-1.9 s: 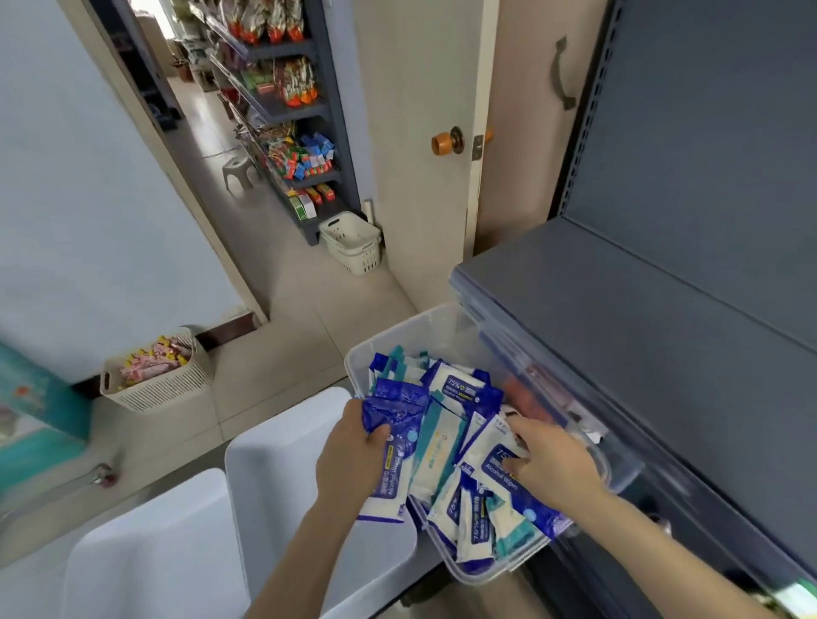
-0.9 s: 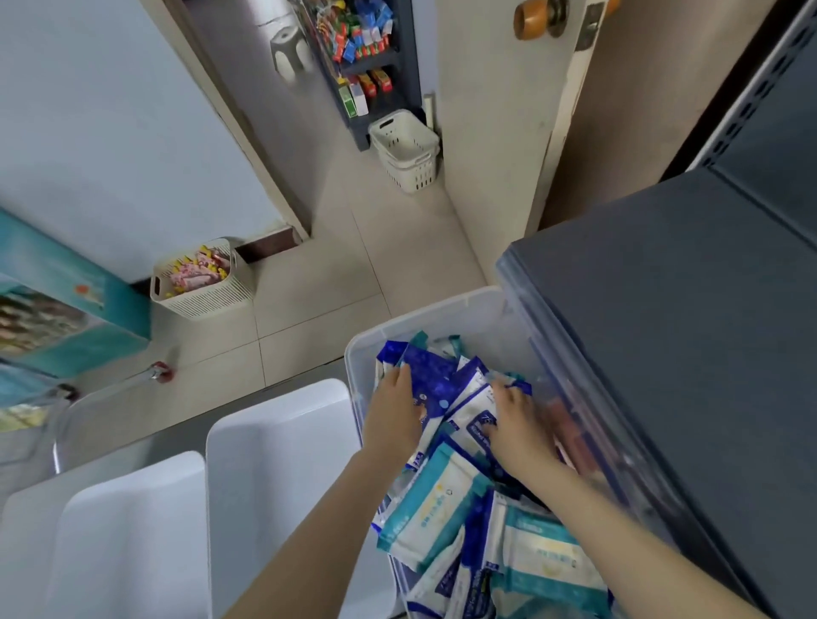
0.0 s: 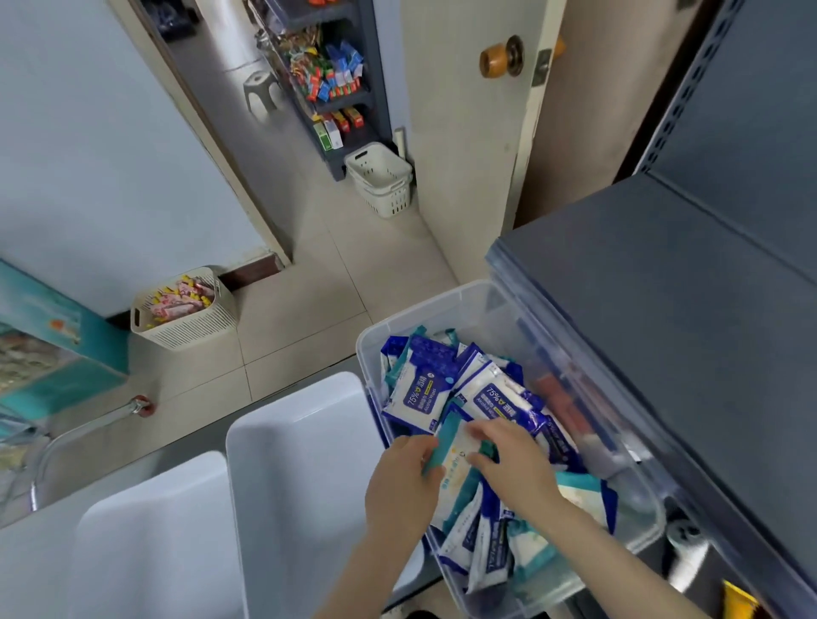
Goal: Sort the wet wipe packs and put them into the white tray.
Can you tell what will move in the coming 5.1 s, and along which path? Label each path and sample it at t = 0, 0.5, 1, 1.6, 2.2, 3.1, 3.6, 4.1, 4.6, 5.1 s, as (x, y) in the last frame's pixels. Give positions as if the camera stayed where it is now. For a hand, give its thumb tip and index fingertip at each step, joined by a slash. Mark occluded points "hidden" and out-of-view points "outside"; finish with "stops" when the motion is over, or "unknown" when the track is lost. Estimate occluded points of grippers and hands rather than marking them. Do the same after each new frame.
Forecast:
teal and white wet wipe pack: (453, 470) (467, 444) (453, 443) (464, 461) (411, 465) (346, 442) (357, 458) (388, 468) (381, 479) (383, 509)
teal and white wet wipe pack: (577, 500) (577, 500) (538, 489) (481, 473) (415, 472) (349, 449) (361, 465) (392, 474) (387, 489) (392, 516)
teal and white wet wipe pack: hidden hidden hidden hidden hidden (443, 452) (435, 444) (396, 465) (401, 469) (427, 506)
left hand: (438, 459)/(441, 440) (448, 461)/(442, 437) (446, 447)/(438, 436) (452, 449)/(462, 453) (396, 468)/(395, 459) (332, 450)/(329, 448) (340, 454)/(352, 450) (367, 458)/(370, 454) (319, 462)/(349, 464) (383, 476)/(382, 478)
right hand: (467, 449)/(464, 421) (497, 424)/(499, 428) (545, 504)/(534, 458) (476, 438)/(471, 440) (459, 433)/(449, 430) (464, 444)/(458, 423) (454, 411)/(453, 411) (420, 435)/(423, 410) (446, 412)/(431, 412) (357, 436)/(342, 438)

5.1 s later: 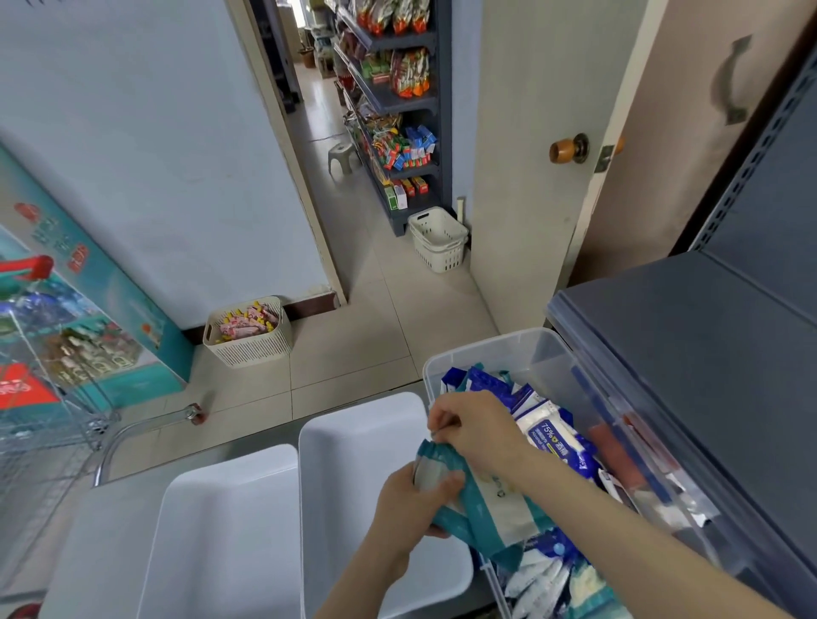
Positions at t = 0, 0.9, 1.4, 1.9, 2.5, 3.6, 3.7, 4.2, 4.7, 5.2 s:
teal and white wet wipe pack: (453, 500) (466, 498) (453, 469) (455, 508) (400, 506) (398, 533) (386, 532) (343, 454) (382, 444) (365, 433)
teal and white wet wipe pack: (461, 508) (470, 503) (456, 473) (459, 512) (404, 507) (402, 534) (390, 533) (347, 458) (383, 451) (366, 438)
teal and white wet wipe pack: (495, 500) (477, 495) (455, 462) (464, 507) (408, 506) (405, 533) (393, 531) (352, 463) (384, 459) (366, 444)
bunch of teal and white wipe packs: hidden hidden hidden hidden (495, 492) (494, 506) (491, 494) (390, 493) (383, 502) (359, 475)
left hand: (458, 468)/(454, 473) (419, 441)/(447, 466) (439, 461)/(440, 455) (475, 518)/(461, 504) (418, 499)/(406, 499) (418, 518)/(408, 519) (403, 513)/(395, 515) (334, 457)/(326, 449) (363, 450)/(370, 432) (332, 441)/(341, 431)
right hand: (438, 432)/(427, 429) (467, 458)/(457, 453) (464, 473)/(467, 448) (471, 487)/(469, 465) (514, 482)/(505, 460) (507, 495)/(509, 472) (505, 479)/(507, 463) (397, 472)/(392, 452) (388, 516)/(383, 492) (353, 497)/(345, 469)

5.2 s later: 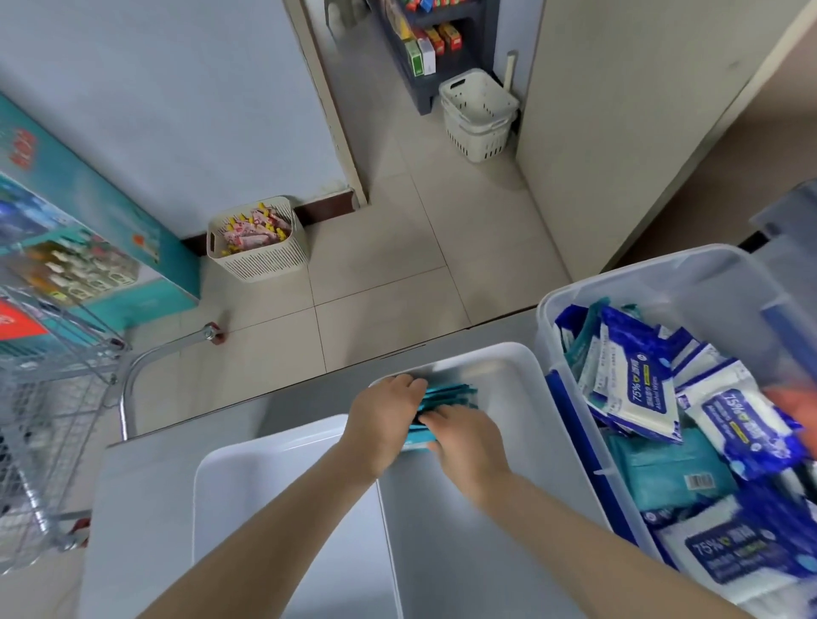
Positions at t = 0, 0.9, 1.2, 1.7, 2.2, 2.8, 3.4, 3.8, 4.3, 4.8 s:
blue and white wet wipe pack: (636, 376) (636, 376) (636, 376) (646, 370) (660, 437) (649, 462) (682, 499) (675, 507) (655, 510) (614, 501)
blue and white wet wipe pack: (740, 421) (740, 421) (740, 421) (740, 421) (730, 415) (752, 445) (704, 488) (659, 493) (642, 496) (603, 490)
teal and white wet wipe pack: (443, 392) (415, 380) stops
teal and white wet wipe pack: (444, 398) (418, 388) stops
teal and white wet wipe pack: (444, 405) (422, 398) stops
bunch of blue and white wipe packs: hidden hidden hidden hidden (758, 377) (758, 377) (758, 377) (751, 398) (712, 403) (715, 375)
left hand: (408, 411)/(417, 395) (438, 433)/(431, 382) (524, 437)/(535, 411) (648, 427)/(656, 421) (649, 421)/(660, 416) (641, 428)/(638, 435) (736, 494)/(710, 480) (685, 482)/(678, 474) (668, 483)/(653, 474) (623, 474)/(607, 472)
right hand: (441, 480)/(428, 446) (489, 431)/(487, 387) (641, 419)/(638, 363) (692, 387)/(683, 349) (781, 431)/(769, 386) (799, 437)/(803, 429) (759, 459)/(761, 415) (749, 410)/(739, 371) (722, 428)/(723, 397) (729, 394)/(724, 358)

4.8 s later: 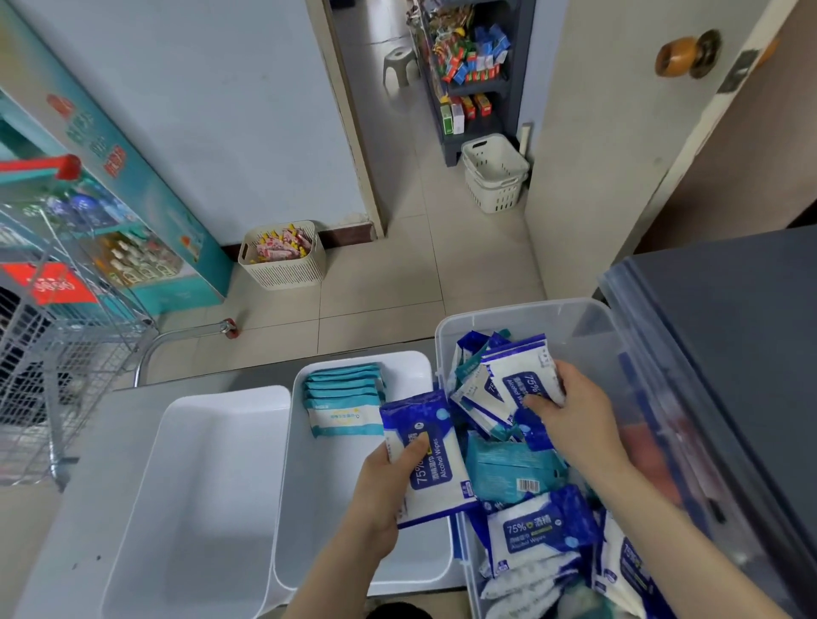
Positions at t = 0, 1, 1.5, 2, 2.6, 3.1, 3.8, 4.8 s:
blue and white wet wipe pack: (425, 459) (216, 425) (246, 422) (221, 415) (224, 409) stops
blue and white wet wipe pack: (429, 457) (233, 432) (256, 431) (227, 426) (227, 420) (220, 417) stops
bunch of blue and white wipe packs: (527, 385) (230, 462) (241, 455) (224, 447) (232, 443) (220, 440) stops
blue and white wet wipe pack: (539, 530) (539, 530) (539, 530) (539, 530) (539, 530) (539, 530) (525, 527) (512, 498)
left hand: (429, 437)/(428, 440) (200, 429)/(217, 415) (224, 423)/(239, 413) (191, 429)/(199, 418) (194, 449)/(207, 414) (228, 425)/(238, 411) (466, 480)/(479, 454) (519, 475)/(512, 480)
right hand: (526, 398)/(531, 372) (235, 459)/(239, 449) (256, 494)/(247, 466) (236, 472)/(227, 446) (245, 436)/(243, 421) (276, 461)/(277, 429) (571, 539)/(537, 488) (586, 488)/(555, 445)

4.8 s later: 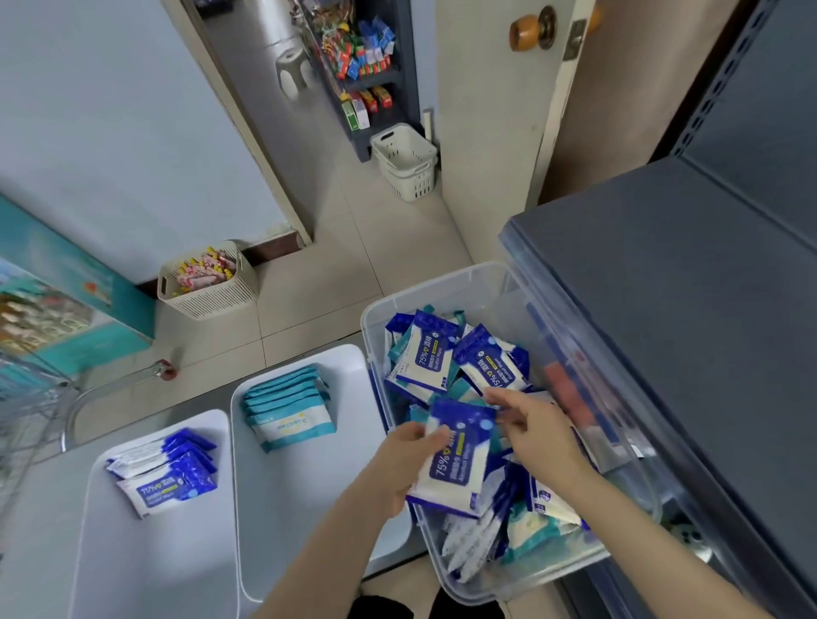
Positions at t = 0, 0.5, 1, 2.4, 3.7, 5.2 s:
blue and white wet wipe pack: (456, 454) (426, 433) (445, 469) (270, 456) (195, 525) (172, 542)
blue and white wet wipe pack: (470, 517) (470, 501) (459, 447) (277, 444) (187, 517) (168, 513)
bunch of blue and white wipe packs: (480, 539) (480, 539) (480, 539) (359, 433) (156, 499) (166, 493)
left hand: (452, 431)/(449, 437) (422, 410)/(417, 418) (461, 424)/(453, 425) (255, 427)/(259, 433) (155, 572)/(182, 532) (235, 448)/(245, 428)
right hand: (514, 427)/(482, 397) (494, 491)/(495, 480) (455, 386)/(460, 390) (360, 421)/(360, 397) (155, 493)/(151, 486) (315, 476)/(305, 444)

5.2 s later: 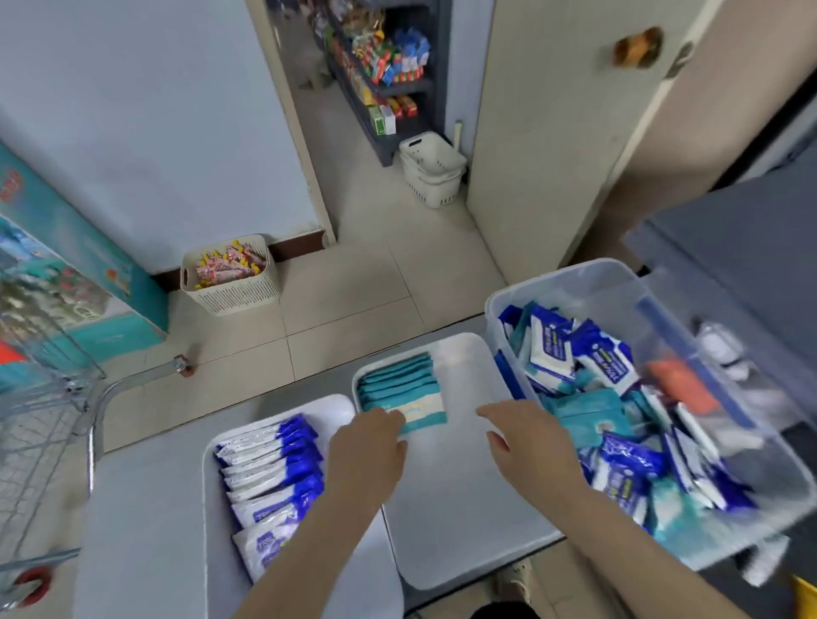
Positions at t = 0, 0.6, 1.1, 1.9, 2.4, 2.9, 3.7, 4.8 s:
teal and white wet wipe pack: (591, 419) (610, 413) (644, 391) (644, 382) (592, 368) (572, 376) (623, 388) (603, 390)
teal and white wet wipe pack: hidden hidden hidden hidden (599, 395) (645, 368) (611, 396) (593, 399)
left hand: (406, 426)/(404, 407) (586, 405)/(581, 389) (585, 365)/(578, 367) (620, 404)/(605, 381) (547, 367)/(546, 363) (520, 375)/(530, 374) (601, 388)/(580, 380) (595, 394)/(564, 392)
right hand: (494, 454)/(480, 422) (617, 417)/(605, 383) (672, 417)/(684, 399) (644, 378)/(645, 370) (616, 394)/(608, 377) (669, 352)/(667, 357) (623, 382)/(615, 367) (673, 499)/(650, 481)

